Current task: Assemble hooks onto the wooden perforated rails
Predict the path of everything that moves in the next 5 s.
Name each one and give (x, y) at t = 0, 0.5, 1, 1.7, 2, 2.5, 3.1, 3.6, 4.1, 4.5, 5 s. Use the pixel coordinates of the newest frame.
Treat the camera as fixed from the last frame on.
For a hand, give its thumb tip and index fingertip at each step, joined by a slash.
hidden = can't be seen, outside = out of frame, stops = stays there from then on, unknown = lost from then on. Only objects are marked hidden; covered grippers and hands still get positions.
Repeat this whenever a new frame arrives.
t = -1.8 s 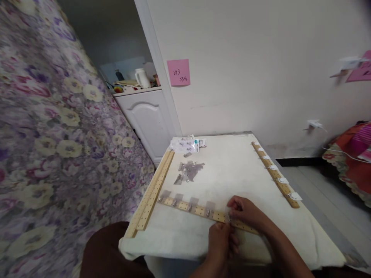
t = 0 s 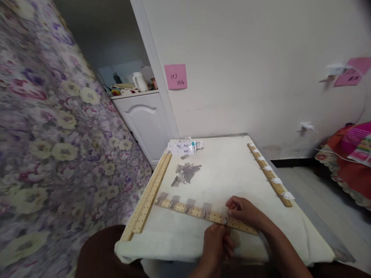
clear adhesive hook: (176, 181) (176, 181) (176, 181) (173, 181) (174, 181) (189, 188) (221, 203) (221, 202) (225, 210) (236, 209) (248, 216)
left hand: (227, 223)/(230, 232) (225, 218)/(229, 232) (224, 223)/(229, 236) (171, 185)/(172, 183) (170, 184)/(172, 184) (185, 188)/(185, 192) (215, 202)/(217, 207) (211, 203)/(218, 206) (222, 201)/(226, 198) (231, 214)/(232, 219) (250, 233)/(250, 240)
right hand: (230, 215)/(228, 209) (228, 218)/(227, 210) (228, 218)/(226, 209) (234, 206)/(235, 207) (234, 204)/(234, 206) (233, 201)/(233, 202) (227, 201)/(226, 195) (228, 197)/(224, 194) (226, 207)/(229, 210) (239, 203)/(242, 208) (248, 209)/(250, 213)

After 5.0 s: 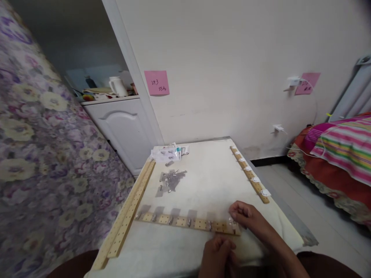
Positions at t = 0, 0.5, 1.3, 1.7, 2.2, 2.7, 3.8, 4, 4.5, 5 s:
left hand: (233, 238)/(233, 245) (234, 236)/(235, 243) (233, 234)/(237, 239) (233, 231)/(238, 239) (233, 229)/(239, 239) (233, 230)/(239, 239) (233, 232)/(240, 240) (232, 231)/(239, 239) (232, 231)/(239, 240) (231, 234)/(240, 241)
right hand: (230, 213)/(233, 217) (229, 218)/(230, 220) (233, 218)/(232, 219) (234, 219)/(233, 219) (235, 219)/(233, 219) (235, 219)/(232, 219) (235, 219)/(232, 219) (235, 219)/(232, 219) (236, 218)/(233, 220) (234, 225)/(233, 220)

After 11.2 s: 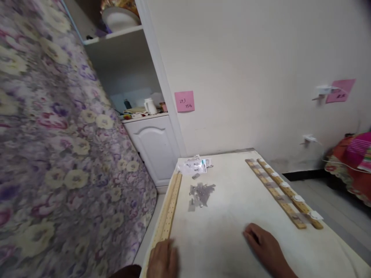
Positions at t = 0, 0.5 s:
left hand: (173, 246)/(173, 243) (168, 233)/(169, 235)

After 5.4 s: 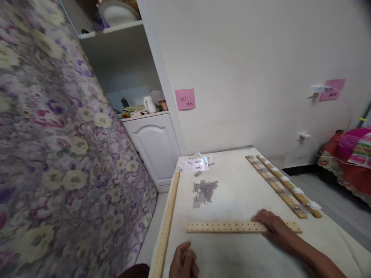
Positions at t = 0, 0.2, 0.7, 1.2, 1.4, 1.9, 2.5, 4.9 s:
plain perforated wooden rail: (243, 227) (242, 226) (236, 223) (239, 227) stops
clear adhesive hook: hidden hidden hidden hidden hidden hidden (209, 206) (217, 208)
left hand: (190, 246)/(190, 243) (190, 241)/(186, 230) (189, 234)/(186, 225) (190, 237)/(187, 230) (189, 237)/(187, 230) (185, 239)/(184, 229) (185, 239)/(184, 230) unknown
right hand: (270, 232)/(253, 226) (269, 231)/(252, 224) (267, 227)/(251, 220) (269, 229)/(253, 224) (269, 230)/(253, 225) (220, 209)/(219, 206) (216, 205)/(218, 207) (222, 213)/(224, 217)

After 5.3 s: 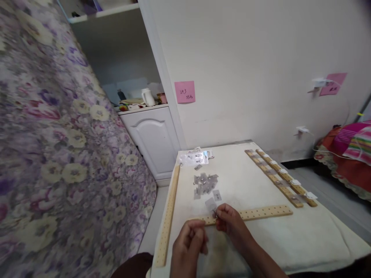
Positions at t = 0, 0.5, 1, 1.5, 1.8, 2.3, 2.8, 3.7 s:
clear adhesive hook: (212, 207) (203, 232) (197, 230) (191, 222) (190, 223) (191, 225) (190, 226) (190, 222)
right hand: (217, 211)/(219, 215) (206, 229)/(210, 232) (200, 225)/(198, 225) (192, 215)/(190, 216) (192, 215)/(191, 217) (192, 218)/(190, 216) (195, 223)/(191, 216) (195, 222)/(192, 212)

